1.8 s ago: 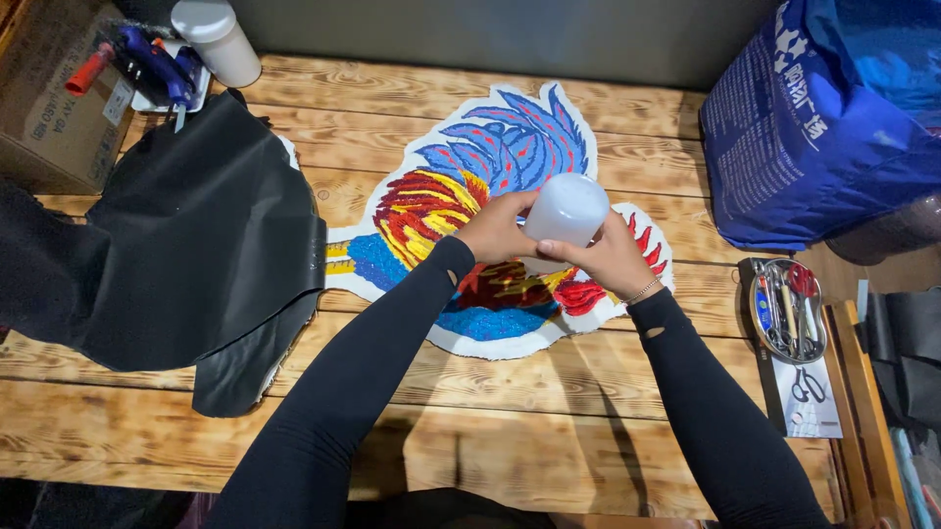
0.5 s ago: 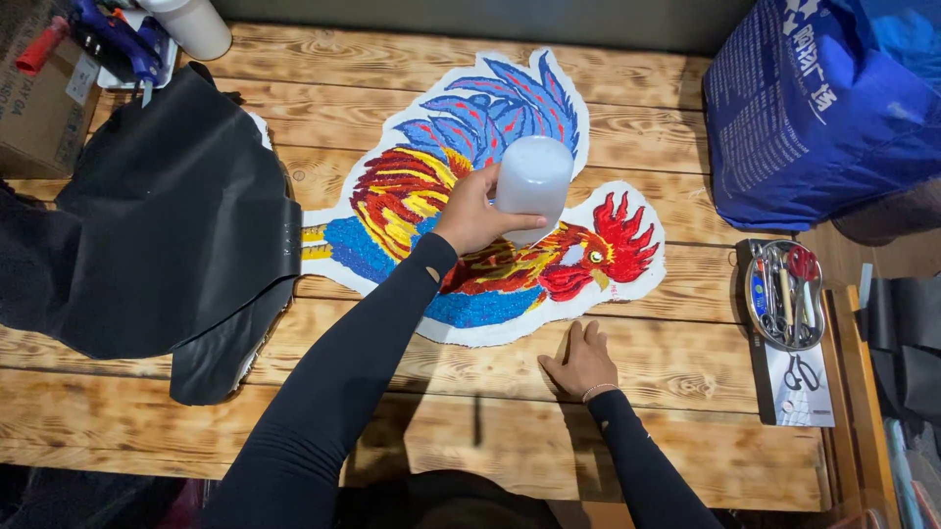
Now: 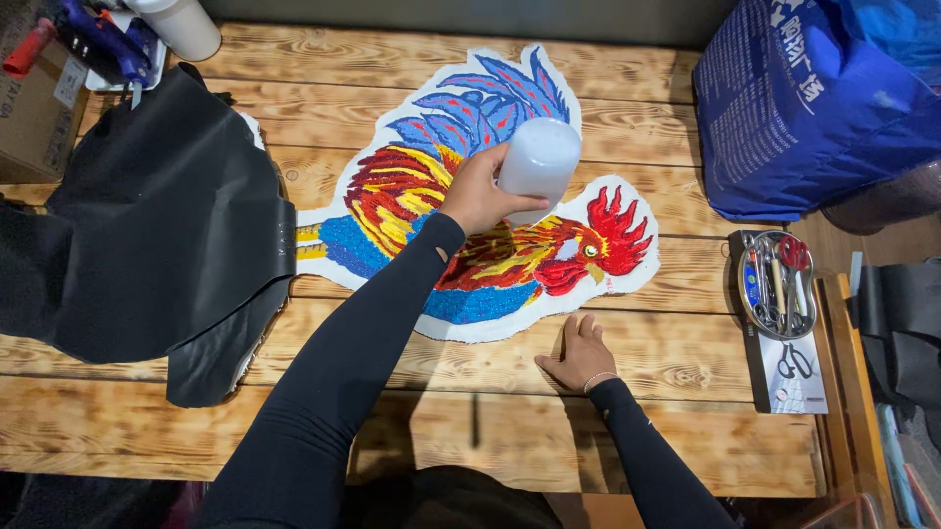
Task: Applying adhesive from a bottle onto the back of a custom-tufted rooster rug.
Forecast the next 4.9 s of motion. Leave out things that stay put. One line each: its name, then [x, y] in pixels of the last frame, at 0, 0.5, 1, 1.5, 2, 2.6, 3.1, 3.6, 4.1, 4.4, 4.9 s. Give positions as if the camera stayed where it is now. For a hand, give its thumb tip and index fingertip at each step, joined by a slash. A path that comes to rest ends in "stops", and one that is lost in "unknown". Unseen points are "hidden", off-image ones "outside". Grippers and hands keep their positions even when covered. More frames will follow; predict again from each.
translucent white squeeze bottle: [538, 168] [538, 142] [535, 127] [557, 130] [595, 130] [566, 122] [621, 123] [561, 157] [535, 186] [537, 196] [547, 216]
left hand: [547, 206]/[536, 160] [544, 180]/[530, 131] [539, 163]/[527, 120] [562, 165]/[547, 126] [598, 167]/[587, 120] [571, 158]/[558, 112] [623, 158]/[610, 112] [572, 195]/[558, 146] [546, 223]/[533, 176] [550, 233]/[536, 181] [557, 253]/[544, 199]

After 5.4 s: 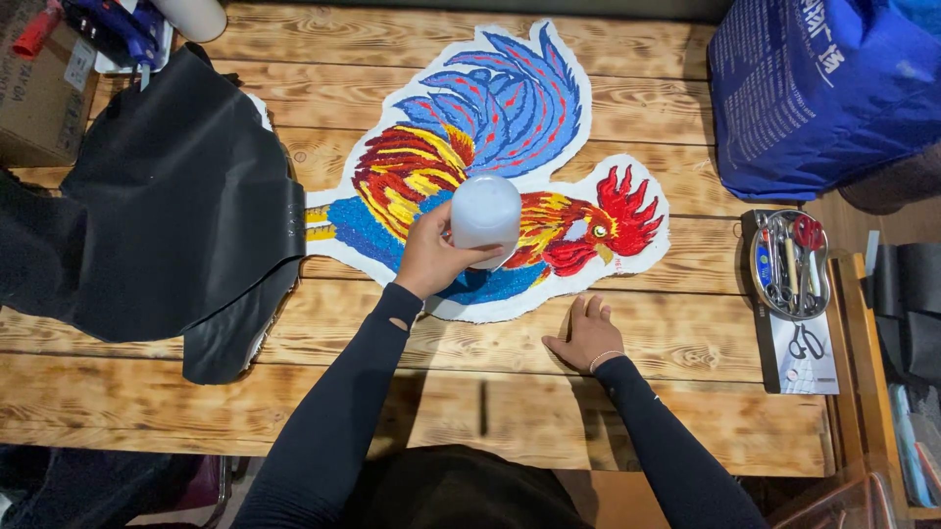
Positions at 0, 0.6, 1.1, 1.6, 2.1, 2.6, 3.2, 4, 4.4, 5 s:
translucent white squeeze bottle: [485, 220] [536, 221] [504, 224] [564, 215] [577, 212] [586, 218] [640, 197] [655, 179] [666, 168] [695, 143]
left hand: [502, 254]/[485, 210] [547, 259]/[534, 210] [512, 260]/[500, 211] [557, 259]/[550, 201] [523, 231]/[517, 188] [456, 201]/[453, 190] [452, 215]/[449, 206] [455, 217]/[455, 212] stops
right hand: [544, 341]/[583, 297] [564, 257]/[557, 215] [498, 270]/[502, 202] [559, 257]/[559, 204] [551, 244]/[568, 195] [559, 250]/[577, 212] [609, 226]/[624, 197] [624, 205]/[639, 179] [634, 191]/[651, 169] [661, 166]/[684, 140]

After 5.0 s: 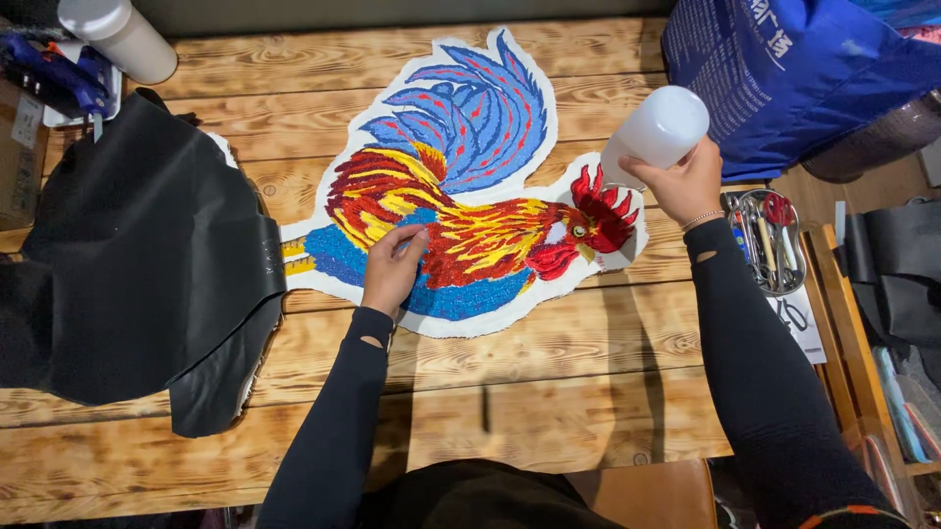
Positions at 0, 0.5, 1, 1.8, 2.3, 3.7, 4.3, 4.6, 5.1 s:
translucent white squeeze bottle: [654, 135] [658, 133] [647, 128] [659, 179] [678, 169] [681, 101] [666, 108] [676, 118] [704, 124]
right hand: [624, 160]/[643, 133] [628, 160]/[642, 139] [616, 154]/[635, 129] [632, 204]/[643, 184] [650, 195]/[664, 175] [653, 122]/[673, 101] [637, 130]/[651, 111] [648, 142]/[662, 120] [673, 146]/[685, 128]

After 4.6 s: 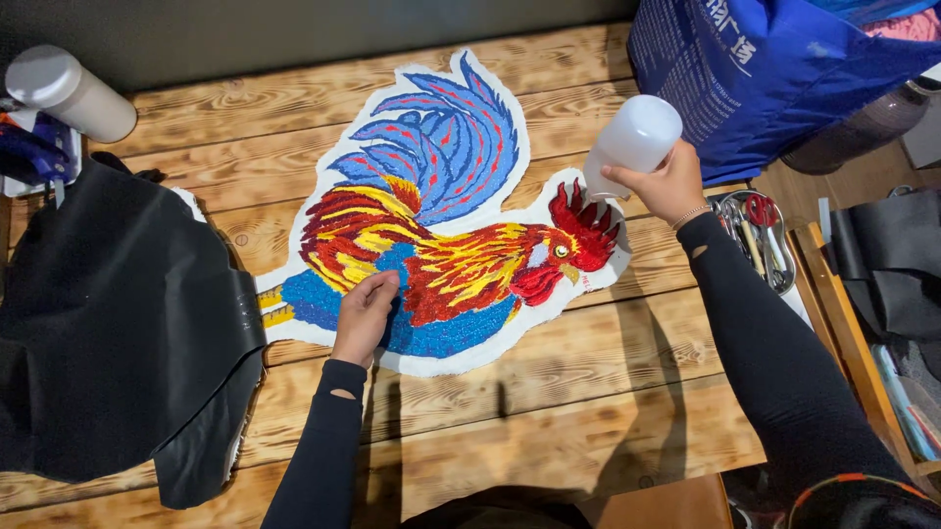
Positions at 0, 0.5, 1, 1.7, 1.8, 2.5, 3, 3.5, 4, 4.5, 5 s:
translucent white squeeze bottle: [632, 145] [661, 150] [577, 208] [377, 181] [362, 176] [353, 140] [342, 161] [361, 148] [366, 174] [336, 199] [274, 224]
left hand: [394, 280]/[398, 274] [401, 276]/[405, 271] [382, 293]/[387, 286] [327, 301]/[334, 293] [318, 301]/[326, 292] [302, 302]/[311, 295] [294, 300]/[304, 293] [294, 299]/[304, 292] [302, 294]/[312, 288] [294, 298]/[303, 291] [261, 311]/[269, 302]
right hand: [607, 171]/[619, 147] [632, 175]/[642, 155] [559, 242]/[567, 200] [364, 217]/[371, 178] [350, 214]/[356, 175] [344, 176]/[351, 133] [333, 200]/[335, 164] [352, 183]/[354, 149] [359, 212]/[359, 172] [330, 236]/[329, 188] [268, 261]/[267, 215]

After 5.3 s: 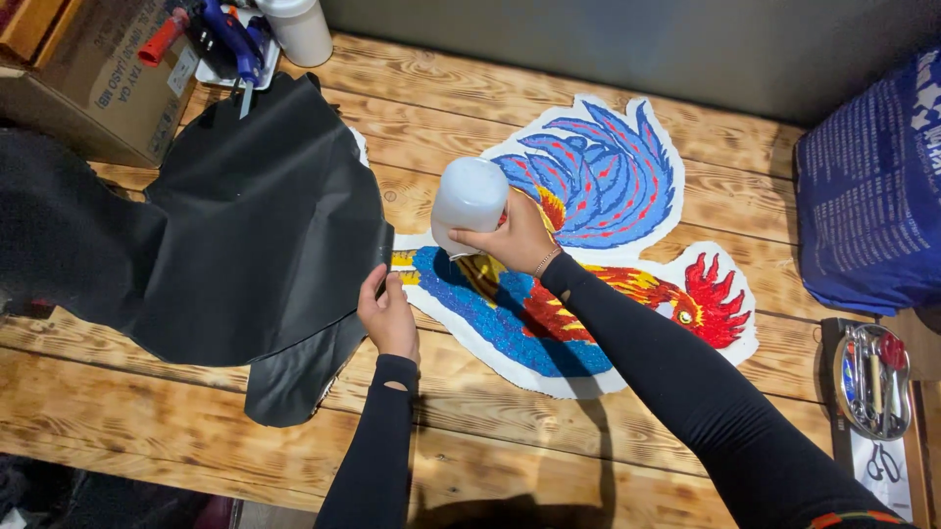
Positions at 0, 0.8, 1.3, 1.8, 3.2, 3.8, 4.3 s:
translucent white squeeze bottle: [469, 206] [400, 207] [410, 187] [469, 198] [513, 257] [582, 302] [599, 262]
left hand: [393, 276]/[386, 265] [356, 287]/[342, 278] [355, 291]/[340, 282] [380, 283]/[366, 273] [410, 274]/[396, 262] [439, 277]/[424, 262] [440, 278]/[424, 263]
right hand: [452, 237]/[464, 195] [387, 239]/[395, 198] [394, 220]/[406, 180] [451, 229]/[460, 197] [495, 289]/[504, 251] [562, 332]/[571, 283] [577, 289]/[586, 258]

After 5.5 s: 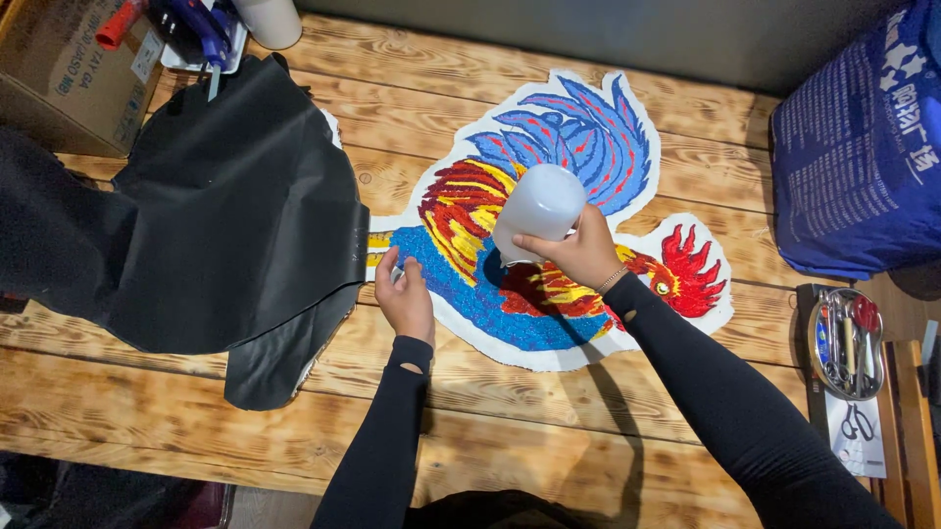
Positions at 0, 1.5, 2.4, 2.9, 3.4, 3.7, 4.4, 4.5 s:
translucent white squeeze bottle: [538, 213] [589, 131] [646, 94] [669, 54] [636, 22] [636, 7] [652, 3] [650, 4]
left hand: [411, 260]/[396, 247] [408, 265]/[394, 253] [418, 257]/[403, 247] [430, 245]/[415, 236] [461, 208]/[446, 198] [468, 195]/[453, 183] [483, 189]/[469, 177] [483, 186]/[468, 174]
right hand: [517, 242]/[527, 212] [565, 163]/[577, 127] [621, 122]/[637, 93] [640, 79]/[659, 54] [611, 45]/[632, 17] [609, 31]/[630, 4] [629, 23]/outside [626, 23]/[648, 1]

